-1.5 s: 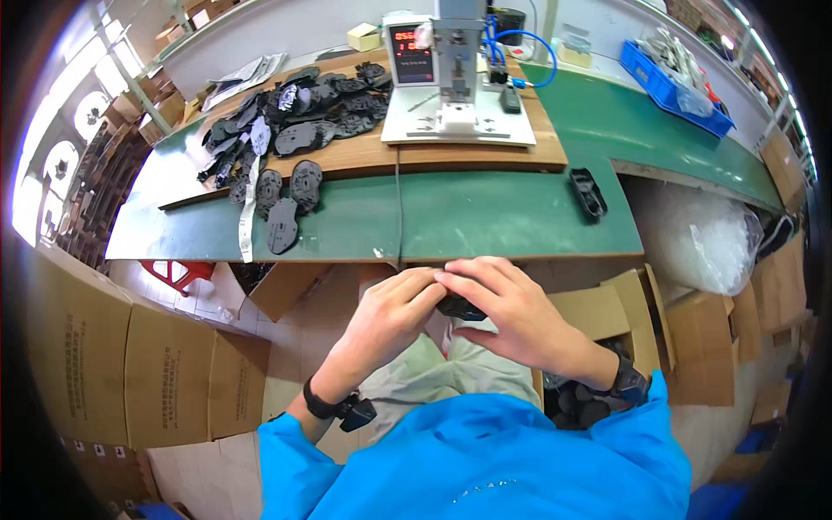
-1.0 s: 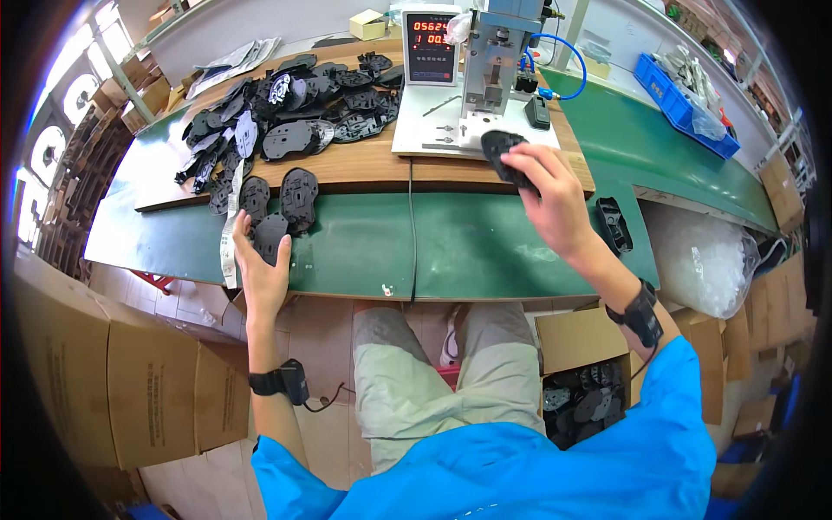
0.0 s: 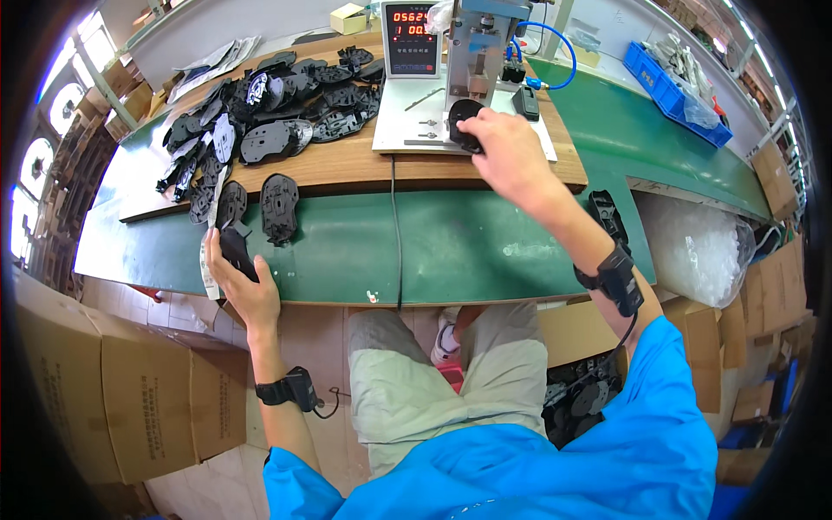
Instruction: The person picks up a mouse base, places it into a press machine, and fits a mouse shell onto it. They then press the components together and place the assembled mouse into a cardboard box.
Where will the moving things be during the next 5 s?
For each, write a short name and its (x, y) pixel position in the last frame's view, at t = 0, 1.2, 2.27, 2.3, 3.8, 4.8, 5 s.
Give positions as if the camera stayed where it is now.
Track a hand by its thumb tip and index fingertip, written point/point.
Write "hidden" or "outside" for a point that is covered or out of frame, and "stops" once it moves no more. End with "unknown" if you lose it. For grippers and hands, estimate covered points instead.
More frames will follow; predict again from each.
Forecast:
black plastic mouse base: (468, 125) (473, 123) (470, 124) (471, 124) (469, 126) (423, 235) (428, 232)
black plastic mouse base: (237, 253) (348, 109) (392, 104) (393, 104) (395, 99) (478, 120) (492, 117)
left hand: (253, 258)/(214, 230) (332, 112)/(335, 94) (383, 120)/(381, 101) (383, 120)/(381, 101) (385, 118)/(384, 84) (434, 152)/(469, 126) (455, 147)/(484, 124)
right hand: (479, 150)/(463, 130) (476, 152)/(473, 139) (476, 157)/(469, 136) (476, 158)/(469, 136) (476, 156)/(466, 133) (409, 272)/(413, 237) (410, 261)/(419, 238)

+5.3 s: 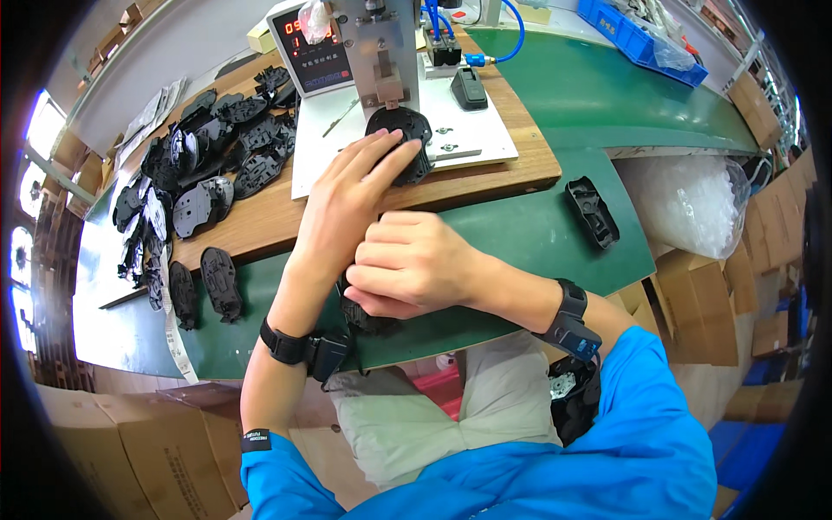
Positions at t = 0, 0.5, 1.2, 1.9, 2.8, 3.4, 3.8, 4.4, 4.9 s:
black plastic mouse base: (399, 143) (399, 143) (404, 143) (400, 142) (402, 141) (366, 251) (371, 279) (373, 270) (373, 270)
black plastic mouse base: (257, 173) (257, 173) (261, 163) (276, 134) (313, 129) (360, 138) (393, 139) (402, 145) (400, 143)
left hand: (387, 184)/(413, 140) (378, 185)/(385, 114) (292, 169)/(271, 147) (271, 151)/(263, 119) (309, 151)/(304, 122) (341, 169)/(351, 137) (382, 180)/(411, 145) (399, 179)/(398, 132) (375, 184)/(385, 133)
right hand: (352, 296)/(362, 277) (412, 184)/(395, 142) (421, 179)/(407, 156) (418, 178)/(404, 154) (420, 176)/(406, 153) (387, 268)/(362, 248) (369, 304)/(371, 273) (422, 178)/(406, 129) (414, 179)/(406, 152)

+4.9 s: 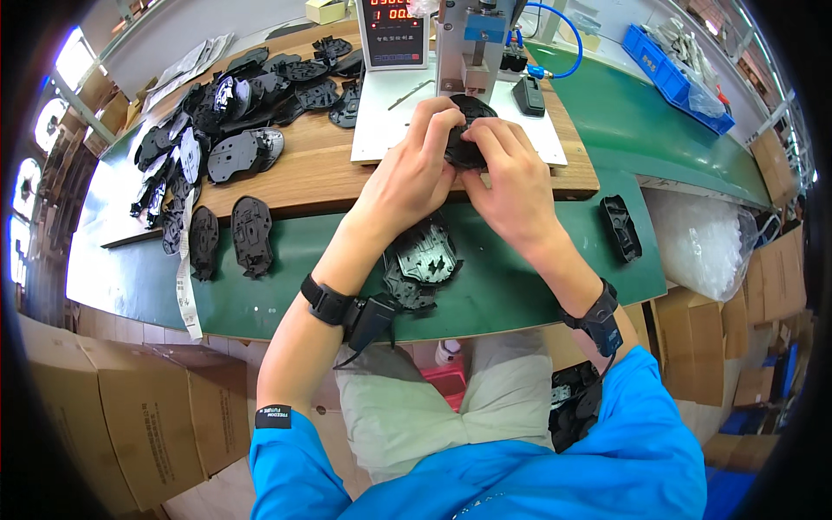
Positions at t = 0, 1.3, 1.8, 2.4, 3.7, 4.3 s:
black plastic mouse base: (469, 130) (432, 159) (449, 148) (467, 129) stops
black plastic mouse base: (252, 235) (263, 216) (309, 105) (344, 116) (335, 122) (341, 117)
left hand: (435, 164)/(460, 117) (268, 225)/(253, 199) (294, 121)/(286, 99) (337, 133)/(338, 104) (329, 137)/(332, 109) (331, 140)/(335, 111)
right hand: (473, 167)/(472, 139) (438, 198)/(431, 163) (449, 187)/(446, 155) (472, 160)/(463, 138) stops

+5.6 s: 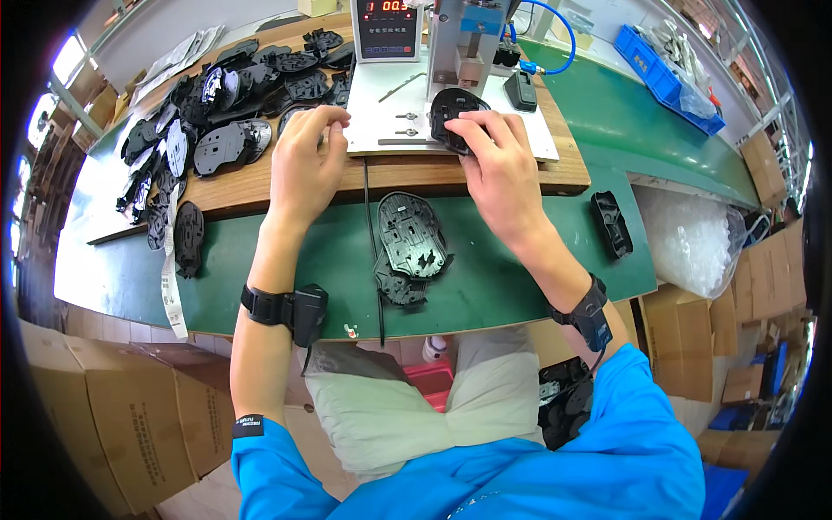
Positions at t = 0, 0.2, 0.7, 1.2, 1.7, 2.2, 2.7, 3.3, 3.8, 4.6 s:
black plastic mouse base: (459, 120) (455, 118) (396, 156) (386, 172) (391, 179) (398, 172) (410, 130) (522, 114) (531, 79) (519, 80)
left hand: (335, 126)/(340, 117) (359, 124)/(359, 116) (379, 143)/(370, 124) (362, 133)/(366, 144) (352, 111)/(353, 89) (345, 124)/(347, 120) (349, 126)/(358, 144) (353, 121)/(355, 134) (345, 135)/(345, 133) (336, 134)/(339, 134)
right hand: (466, 150)/(453, 127) (461, 149)/(444, 123) (420, 215)/(407, 209) (418, 220)/(404, 214) (412, 215)/(395, 207) (424, 200)/(417, 182) (462, 161)/(453, 135) (547, 104)/(565, 76) (558, 65)/(553, 53) (530, 82)/(538, 58)

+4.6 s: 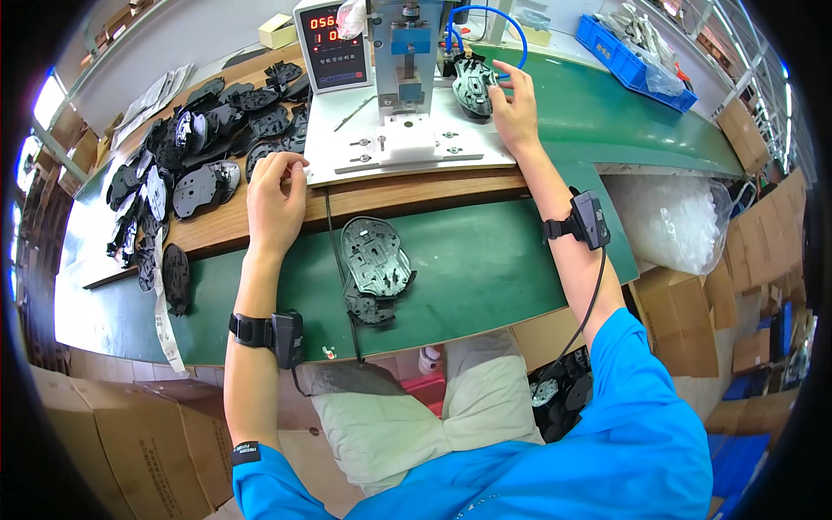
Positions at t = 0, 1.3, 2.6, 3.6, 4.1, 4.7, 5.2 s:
black plastic mouse base: (369, 305) (369, 305) (369, 305) (369, 305) (369, 305) (369, 305) (421, 314)
black plastic mouse base: (377, 256) (377, 256) (377, 256) (377, 256) (377, 256) (377, 256) (427, 299)
black plastic mouse base: (474, 87) (475, 83) (476, 81) (477, 82) (480, 81) (376, 261) (423, 293)
left hand: (299, 166)/(302, 166) (299, 162)/(301, 161) (299, 162)/(302, 161) (301, 160)/(304, 158) (304, 161)/(305, 159) (315, 157)/(313, 157) (311, 160)/(310, 158)
right hand: (485, 87)/(491, 62) (460, 104)/(490, 84) (463, 106)/(484, 92) (462, 99)/(484, 80) (469, 96)/(487, 79) (380, 306)/(387, 252) (432, 349)/(402, 324)

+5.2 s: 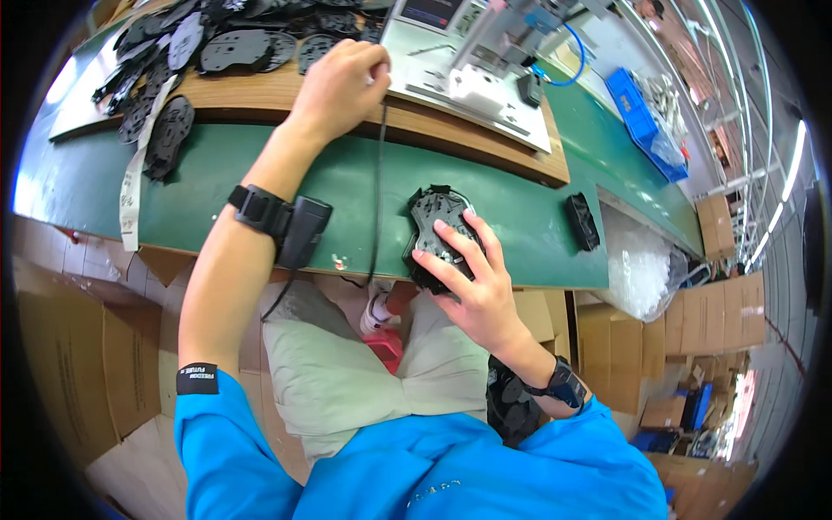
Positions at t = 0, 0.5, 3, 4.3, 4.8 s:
black plastic mouse base: (435, 251) (540, 374) hidden hidden hidden
black plastic mouse base: (442, 239) (543, 370) hidden hidden hidden
black plastic mouse base: (443, 231) (549, 366) hidden hidden hidden
left hand: (383, 68)/(380, 66) (353, 50)/(356, 45) (376, 66)/(375, 65) (369, 66)/(368, 66) (338, 64)/(334, 41)
right hand: (429, 292)/(418, 253) (537, 385)/(564, 366) unknown

